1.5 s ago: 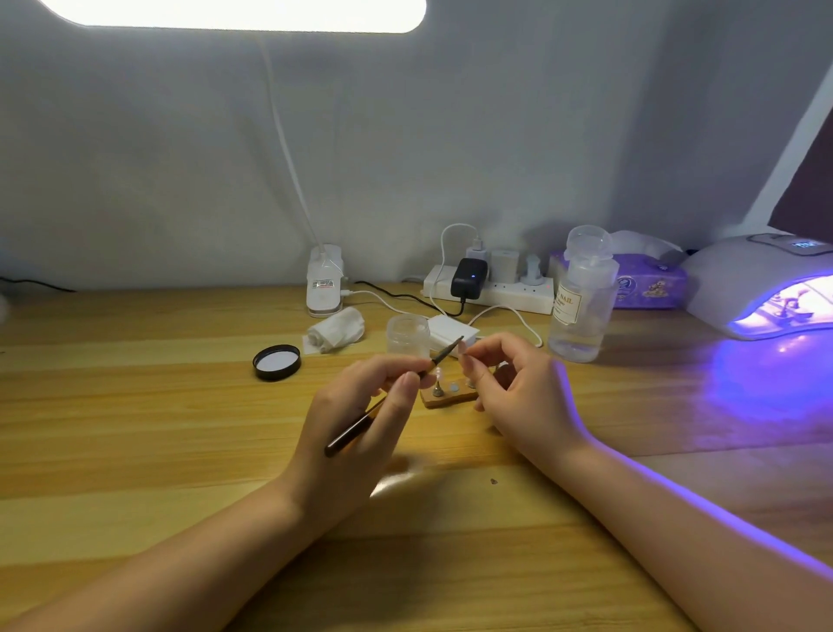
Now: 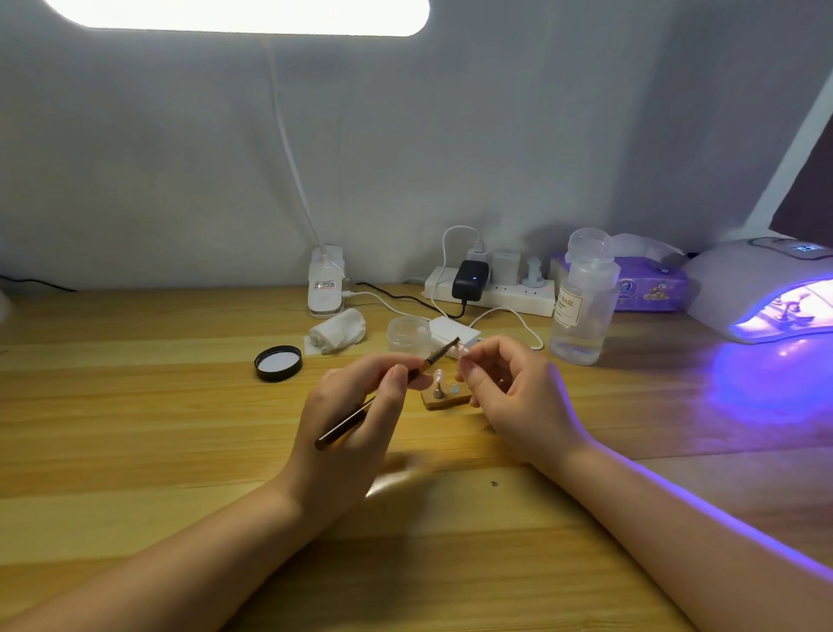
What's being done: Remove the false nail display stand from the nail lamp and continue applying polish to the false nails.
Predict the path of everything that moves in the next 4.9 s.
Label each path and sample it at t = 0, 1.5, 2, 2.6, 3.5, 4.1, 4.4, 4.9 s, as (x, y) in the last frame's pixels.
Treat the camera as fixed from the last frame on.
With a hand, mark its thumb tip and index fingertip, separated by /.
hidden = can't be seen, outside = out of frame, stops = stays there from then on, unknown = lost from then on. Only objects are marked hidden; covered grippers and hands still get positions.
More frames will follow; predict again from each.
false nail on metal holder: (465, 354) (468, 354) (473, 349) (458, 381) (444, 375) stops
left hand: (400, 367)/(427, 358) (406, 381)/(427, 372) (401, 375)/(422, 366) (402, 373)/(422, 363) (405, 373)/(428, 362) (417, 380)/(437, 366) stops
right hand: (461, 366)/(457, 360) (470, 358)/(465, 350) (472, 355)/(472, 346) (453, 377)/(460, 393) (468, 370)/(476, 385) (454, 374)/(454, 375) (458, 375)/(450, 373) (459, 383)/(450, 375)

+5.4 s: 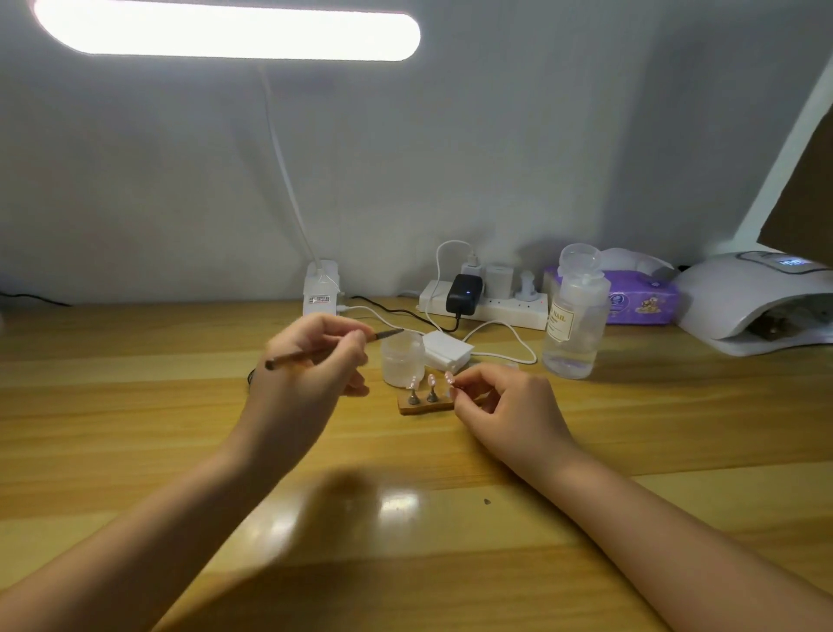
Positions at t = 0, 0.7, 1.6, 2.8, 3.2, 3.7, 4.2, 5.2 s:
brown nail brush: (333, 348) (392, 299) (379, 297) (362, 299) (346, 327) (389, 410) (400, 425) (394, 419)
left hand: (360, 338)/(372, 336) (404, 288)/(399, 309) (388, 283)/(387, 310) (362, 291)/(376, 306) (366, 311)/(371, 321) (418, 393)/(430, 391) (424, 406)/(435, 385) (417, 404)/(431, 386)

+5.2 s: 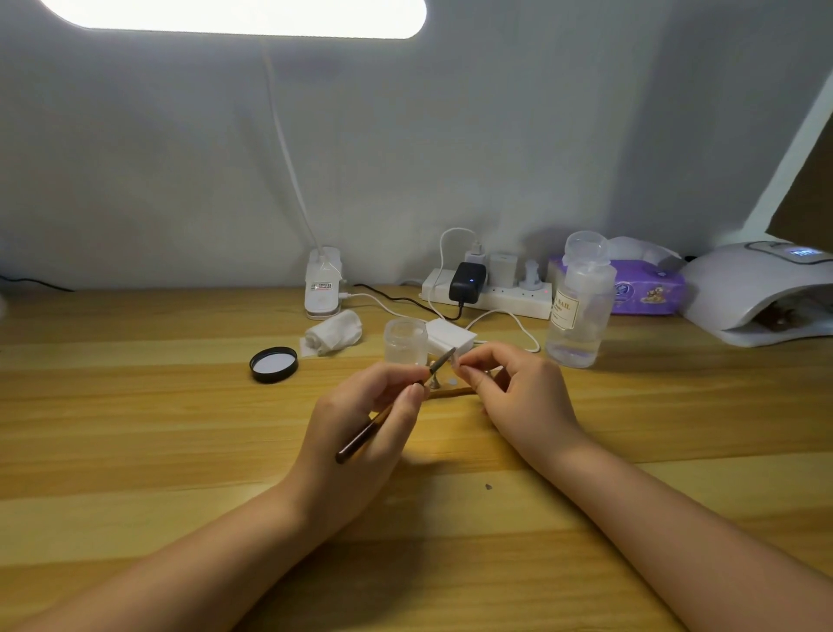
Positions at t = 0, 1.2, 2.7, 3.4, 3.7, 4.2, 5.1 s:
left hand: (419, 389)/(433, 371) (414, 388)/(435, 379) (420, 393)/(437, 380) (420, 393)/(435, 382) (409, 384)/(427, 372) (405, 383)/(423, 375) (399, 373)/(420, 367)

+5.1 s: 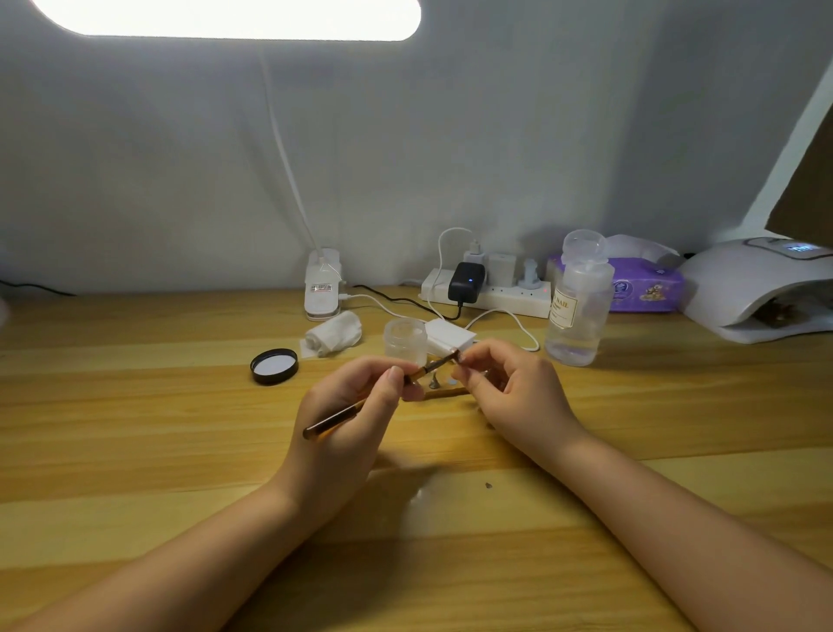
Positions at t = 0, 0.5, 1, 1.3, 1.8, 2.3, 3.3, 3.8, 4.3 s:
brown nail brush: (381, 395) (385, 394) (382, 393) (378, 410) (392, 398) (397, 410) (394, 408) (390, 405) (384, 394)
left hand: (398, 373)/(419, 367) (402, 381)/(420, 364) (402, 381)/(418, 364) (407, 389)/(421, 382) (420, 385)/(431, 378) (417, 396)/(429, 385) (413, 394)/(430, 384) (407, 387)/(424, 373) (400, 379)/(416, 366)

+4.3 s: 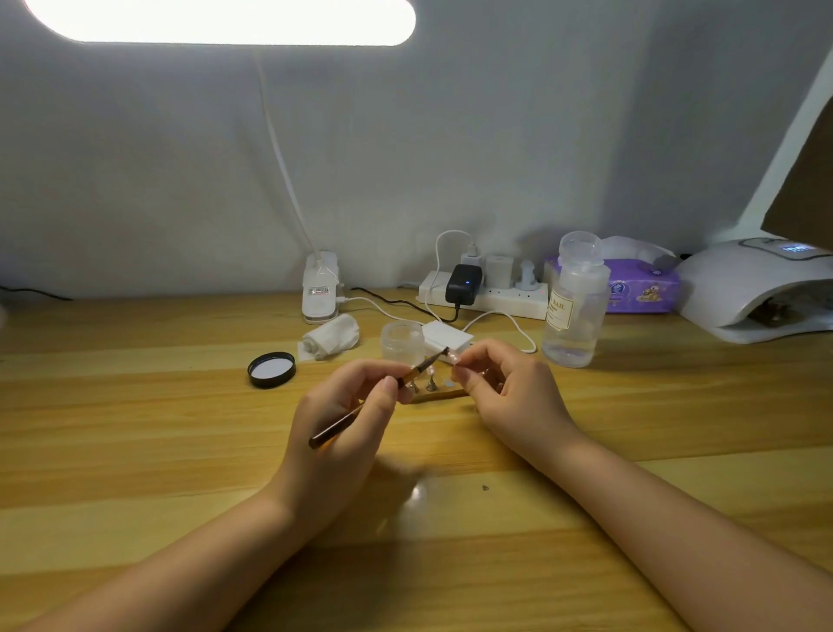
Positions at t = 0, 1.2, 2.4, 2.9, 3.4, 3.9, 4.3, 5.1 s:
left hand: (396, 382)/(412, 369) (400, 387)/(415, 371) (409, 393)/(427, 374) (403, 384)/(421, 372) (402, 388)/(421, 373) (393, 381)/(412, 370) (401, 386)/(419, 375) (409, 391)/(424, 371)

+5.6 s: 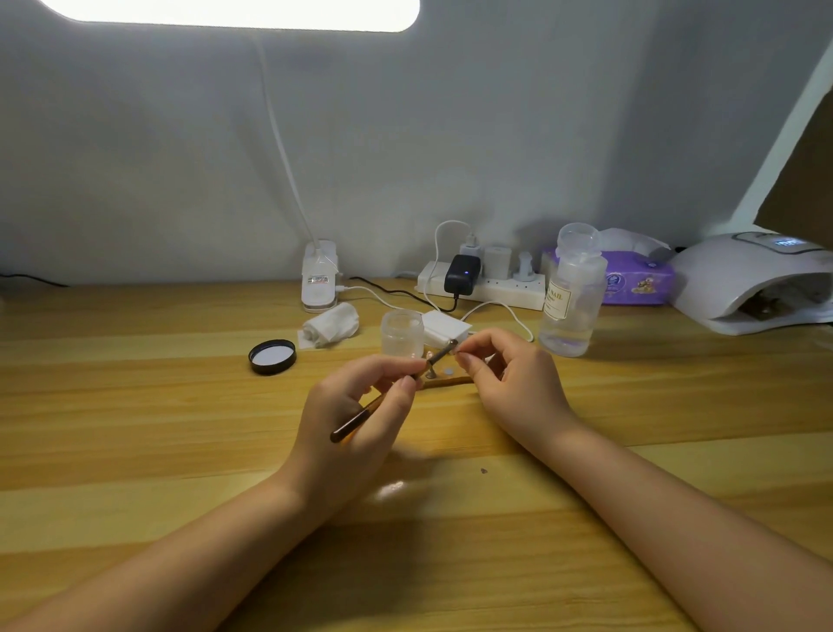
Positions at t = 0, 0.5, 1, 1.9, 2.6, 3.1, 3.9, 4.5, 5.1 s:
brown nail brush: (394, 391) (382, 398) (386, 398) (391, 388) (387, 395) (384, 383) (387, 384) (383, 384) (371, 359)
left hand: (417, 376)/(428, 364) (402, 376)/(421, 370) (406, 382)/(423, 371) (410, 376)/(426, 351) (402, 377)/(425, 368) (399, 367)/(419, 356) (400, 368)/(419, 358) (399, 369)/(422, 356) (405, 371)/(399, 340)

